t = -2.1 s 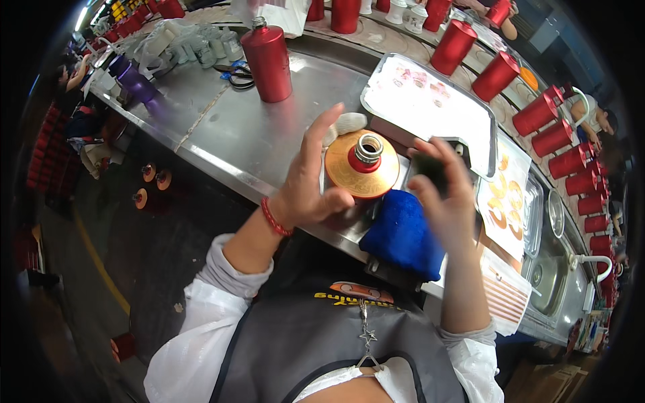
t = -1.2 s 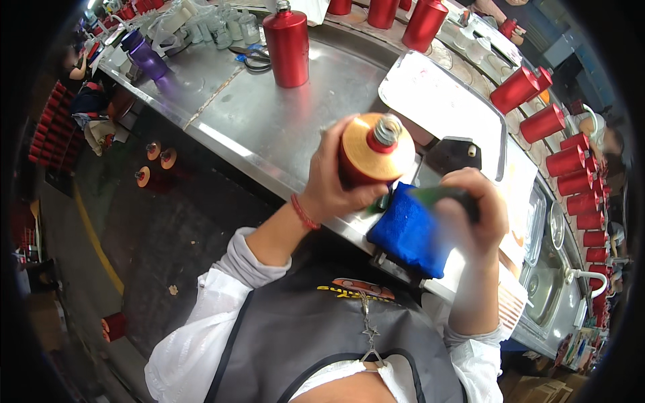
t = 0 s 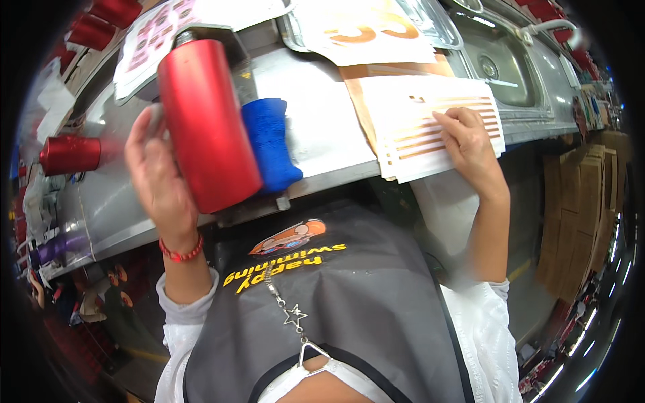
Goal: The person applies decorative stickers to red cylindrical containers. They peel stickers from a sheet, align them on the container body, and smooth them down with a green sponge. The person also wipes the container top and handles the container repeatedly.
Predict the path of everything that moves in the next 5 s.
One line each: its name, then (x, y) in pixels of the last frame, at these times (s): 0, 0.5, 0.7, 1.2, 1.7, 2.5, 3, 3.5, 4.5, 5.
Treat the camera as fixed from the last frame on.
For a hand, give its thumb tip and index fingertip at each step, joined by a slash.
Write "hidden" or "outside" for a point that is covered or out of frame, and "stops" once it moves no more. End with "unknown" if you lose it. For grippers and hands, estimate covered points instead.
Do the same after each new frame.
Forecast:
gold sticker strip: (423, 117) (410, 99) (417, 94) (283, 155) (274, 177) (240, 186) (228, 195) (239, 189) (245, 192) (246, 187)
left hand: (151, 145)/(148, 113) (266, 220)/(254, 202) (242, 203)/(165, 159) (248, 191)/(181, 149) (248, 214)/(194, 150) (205, 199)/(206, 205) (159, 197)/(206, 201) (207, 199)/(202, 204) stops
right hand: (448, 132)/(439, 116) (419, 105)/(422, 102) (437, 108)/(439, 106) (313, 158)/(313, 152) (277, 181)/(270, 173) (257, 183)/(274, 176) (258, 181)/(283, 180) (253, 186)/(288, 178) (257, 187)/(279, 177) (262, 180)/(283, 172)

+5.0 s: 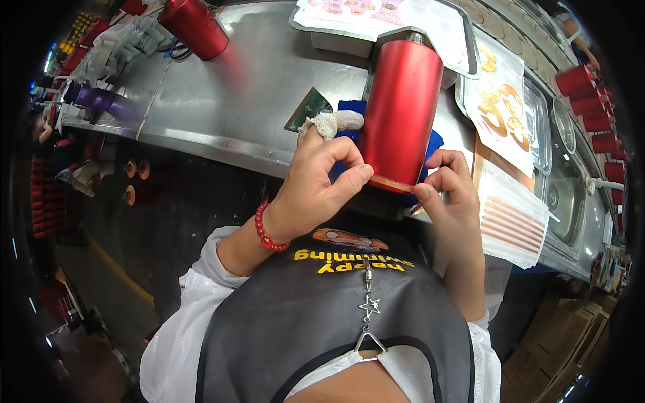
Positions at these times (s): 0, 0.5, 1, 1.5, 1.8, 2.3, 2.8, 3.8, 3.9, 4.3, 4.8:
left hand: (363, 172)/(352, 172) (362, 174)/(352, 173) (361, 175)/(350, 174) (363, 174)/(351, 173) (363, 175)/(352, 173) (363, 176)/(352, 173) (366, 172)/(353, 170) (334, 176)/(336, 150) (352, 198)/(359, 163) (363, 178)/(356, 144) (357, 158)/(353, 133)

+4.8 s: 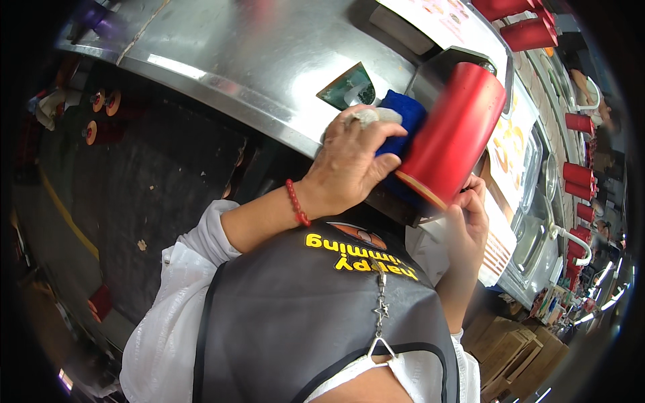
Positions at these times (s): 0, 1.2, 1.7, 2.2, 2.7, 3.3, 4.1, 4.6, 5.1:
red bottle with gold top: (453, 134) (451, 131) (450, 129) (449, 121) (447, 127) (453, 130) (449, 129) (453, 130) (454, 125)
gold sticker strip: (422, 190) (442, 210) (432, 204) (439, 209) (431, 203) (435, 206) (430, 202) (426, 198) (436, 205)
left hand: (397, 159)/(395, 130) (400, 214)/(427, 225) (391, 205)/(403, 216) (406, 194)/(450, 194) (387, 203)/(399, 213) (392, 196)/(411, 203) (388, 202)/(401, 214) (403, 194)/(423, 198) (423, 200)/(456, 196)
right hand: (446, 206)/(450, 212) (452, 215)/(452, 224) (450, 217)/(448, 223) (450, 214)/(448, 222) (451, 215)/(449, 223) (458, 223)/(457, 230) (447, 213)/(446, 219) (439, 207)/(440, 214) (437, 204)/(438, 209)

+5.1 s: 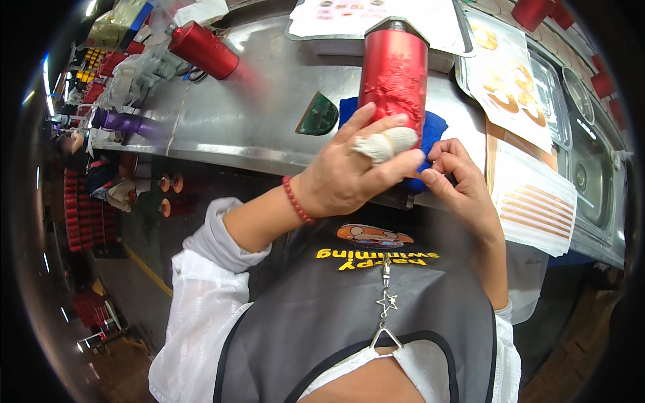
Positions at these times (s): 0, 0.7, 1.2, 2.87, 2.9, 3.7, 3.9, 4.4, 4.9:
gold sticker strip: (416, 175) (395, 172) (386, 171) (395, 171) stops
left hand: (395, 175)/(418, 157) (383, 174)/(355, 105) (381, 175)/(351, 102) (373, 160)/(356, 106) (370, 159)/(357, 107) (355, 181)/(368, 159) (357, 184)/(370, 162) (361, 188)/(372, 164) (357, 185)/(364, 161)
right hand: (421, 175)/(433, 181) (408, 187)/(423, 181) (402, 179)/(423, 174) (391, 179)/(421, 170) (391, 179)/(421, 170) (390, 173)/(412, 166) (391, 173)/(412, 167) (393, 177)/(414, 168) (398, 181)/(421, 170)

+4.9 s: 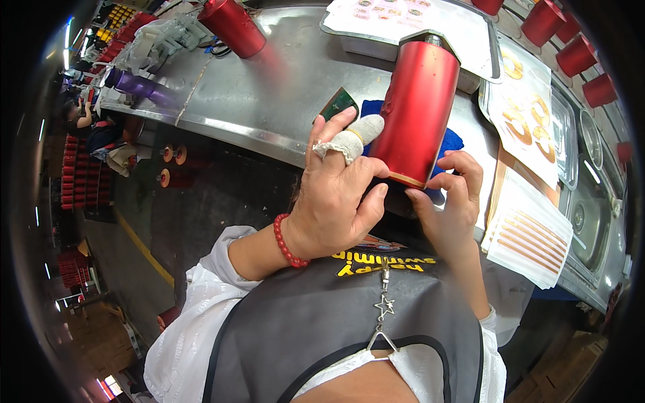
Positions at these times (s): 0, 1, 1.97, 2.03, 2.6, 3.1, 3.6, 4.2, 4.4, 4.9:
gold sticker strip: (406, 180) (403, 180) (399, 178) (398, 178) (396, 176) (409, 182) (406, 182) (407, 183) (401, 181) (392, 177)
left hand: (369, 187)/(381, 165) (380, 188)/(376, 160) (382, 171)/(375, 165) (382, 170)/(374, 165) (373, 152)/(371, 150) (404, 175)/(376, 140) (389, 164)/(375, 137) (396, 171)/(376, 116) (382, 167)/(376, 115) (390, 187)/(380, 115)
right hand: (408, 190)/(432, 184) (455, 180)/(456, 159) (425, 200)/(411, 178) (423, 199)/(408, 178) (421, 198)/(402, 178) (432, 206)/(419, 177) (431, 205)/(430, 174) (413, 189)/(427, 155) (413, 189)/(428, 154) (420, 201)/(411, 178)

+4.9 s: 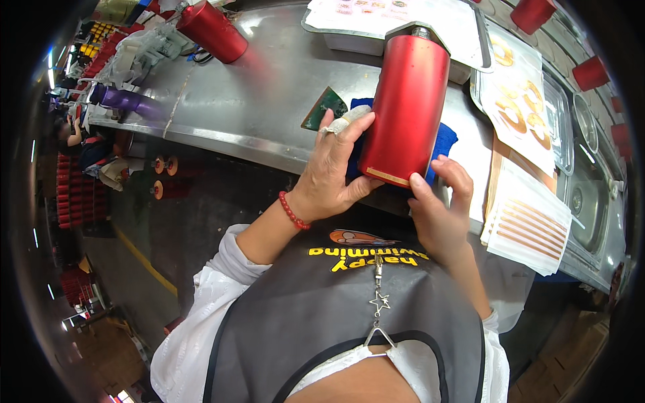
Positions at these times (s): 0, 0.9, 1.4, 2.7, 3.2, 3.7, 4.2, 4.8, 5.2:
gold sticker strip: (387, 177) (405, 181) (412, 182) (403, 182) stops
left hand: (385, 188)/(371, 115) (378, 174)/(371, 127) (371, 202)/(377, 171) (389, 169)/(375, 120) (384, 169)/(373, 102) (382, 166)/(373, 97) (392, 185)/(384, 87) (380, 169)/(374, 93) (390, 173)/(374, 92)
right hand: (416, 199)/(407, 178) (422, 196)/(420, 168) (419, 199)/(422, 168) (423, 202)/(414, 171) (420, 203)/(413, 172) unknown

